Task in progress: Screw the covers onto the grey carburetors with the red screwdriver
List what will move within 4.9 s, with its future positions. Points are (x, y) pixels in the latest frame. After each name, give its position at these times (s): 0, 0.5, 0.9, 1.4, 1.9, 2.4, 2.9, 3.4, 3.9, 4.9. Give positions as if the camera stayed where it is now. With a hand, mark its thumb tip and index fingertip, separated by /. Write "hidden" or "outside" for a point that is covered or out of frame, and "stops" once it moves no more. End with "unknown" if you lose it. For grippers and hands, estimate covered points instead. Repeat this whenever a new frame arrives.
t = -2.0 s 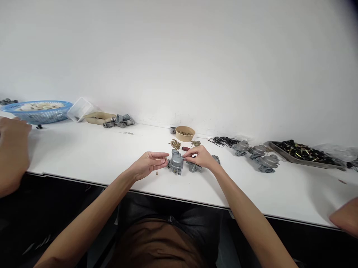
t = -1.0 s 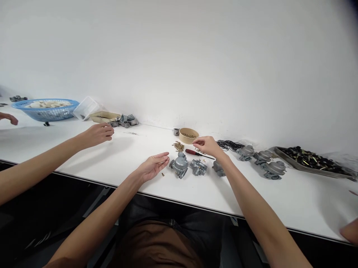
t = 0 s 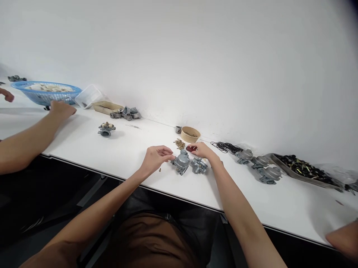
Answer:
red-handled screwdriver: (195, 150) (204, 135) (204, 137) (203, 139) stops
left hand: (176, 157)/(172, 155) (177, 160)/(177, 160) (177, 160)/(178, 161) (177, 161)/(178, 161) (175, 160)/(177, 161) (175, 162)/(176, 162) (180, 168)/(178, 161) stops
right hand: (194, 152)/(188, 150) (207, 130)/(213, 119) (205, 131)/(210, 122) (205, 135)/(209, 123) (200, 139)/(208, 125) stops

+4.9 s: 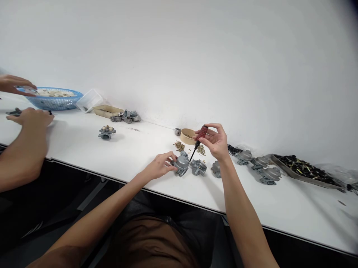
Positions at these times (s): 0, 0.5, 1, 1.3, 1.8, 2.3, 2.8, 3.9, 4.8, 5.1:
red-handled screwdriver: (199, 141) (198, 142) (199, 140) (193, 141) (195, 139) (195, 140) (201, 145) (196, 151) stops
left hand: (177, 168)/(175, 163) (177, 168)/(175, 164) (179, 171)/(178, 166) (177, 169)/(180, 161) (178, 169)/(176, 149) (175, 172)/(183, 157) (176, 172)/(188, 165) (176, 173)/(189, 167) (184, 181)/(186, 169) (184, 181)/(186, 169)
right hand: (199, 139)/(206, 127) (195, 138)/(204, 127) (202, 134)/(212, 125) (194, 137)/(203, 127) (196, 134)/(206, 126) (197, 134)/(208, 126) (202, 137)/(212, 127) (197, 149)/(205, 135) (198, 146)/(202, 134) (196, 145)/(199, 132)

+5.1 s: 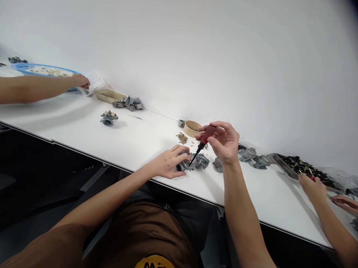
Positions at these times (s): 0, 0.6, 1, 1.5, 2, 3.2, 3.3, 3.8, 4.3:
red-handled screwdriver: (202, 144) (202, 145) (203, 146) (205, 146) (203, 146) (203, 146) (203, 145) (218, 131) (195, 143)
right hand: (205, 138)/(210, 125) (206, 142)/(209, 122) (206, 145)/(210, 126) (208, 141)/(212, 124) (206, 142)/(209, 124) (206, 144)/(209, 124) (208, 145)/(209, 125) (221, 129)/(230, 113) (190, 147)/(186, 143)

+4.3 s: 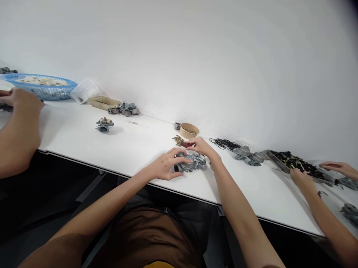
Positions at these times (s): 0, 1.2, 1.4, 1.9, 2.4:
grey carburetor with cover: (183, 162) (188, 163) (211, 151) (256, 165) (254, 161)
red-handled screwdriver: (191, 144) (191, 155) stops
left hand: (183, 173)/(192, 163) (181, 171)/(187, 165) (172, 153)/(177, 145) (160, 169)/(163, 163) (165, 162)/(165, 164)
right hand: (187, 149)/(182, 145) (182, 173)/(177, 146) (201, 157)/(205, 132) (243, 164)/(253, 157) (244, 160)/(257, 155)

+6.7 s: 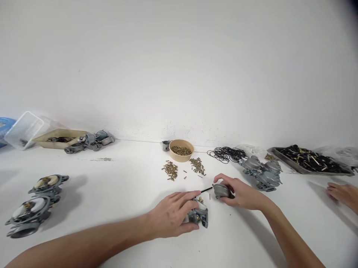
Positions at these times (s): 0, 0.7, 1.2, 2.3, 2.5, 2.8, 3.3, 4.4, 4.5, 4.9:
grey carburetor with white float: (197, 213) (185, 210) (183, 199) (184, 206) stops
grey domed carburetor cover: (223, 191) (206, 192) (201, 185) (188, 197) stops
left hand: (199, 228)/(198, 208) (183, 212)/(181, 216) (174, 198)/(180, 203) (174, 199)/(181, 188) (175, 199)/(181, 190) (162, 182)/(171, 176) (164, 177)/(168, 178) (174, 183)/(177, 185) (185, 202)/(189, 206) (199, 228)/(196, 222)
right hand: (222, 199)/(215, 187) (202, 189)/(201, 180) (204, 179)/(198, 177) (192, 202)/(187, 188) (190, 216)/(184, 188) (194, 214)/(189, 180) (203, 183)/(196, 172) (213, 191)/(207, 188) (210, 209)/(202, 208) (210, 231)/(197, 227)

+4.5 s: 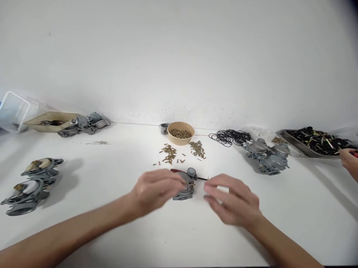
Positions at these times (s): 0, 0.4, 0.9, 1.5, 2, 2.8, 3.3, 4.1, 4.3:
small brass screw: hidden (195, 208) (201, 186) (197, 188) (194, 188) (192, 185) stops
small brass screw: (155, 165) (156, 164) (157, 163) (158, 162) (166, 161) (174, 176) (174, 176) hidden hidden
left hand: (179, 187)/(183, 191) (193, 212)/(191, 206) (167, 168)/(169, 169) (159, 161)/(160, 164) (168, 163)/(168, 159) (174, 178)/(177, 176) (172, 179)/(175, 179) (156, 170)/(160, 163) (159, 167)/(159, 167)
right hand: (207, 193)/(198, 194) (205, 216)/(190, 214) (206, 185)/(203, 187) (198, 185)/(203, 189) (198, 188)/(197, 190) stops

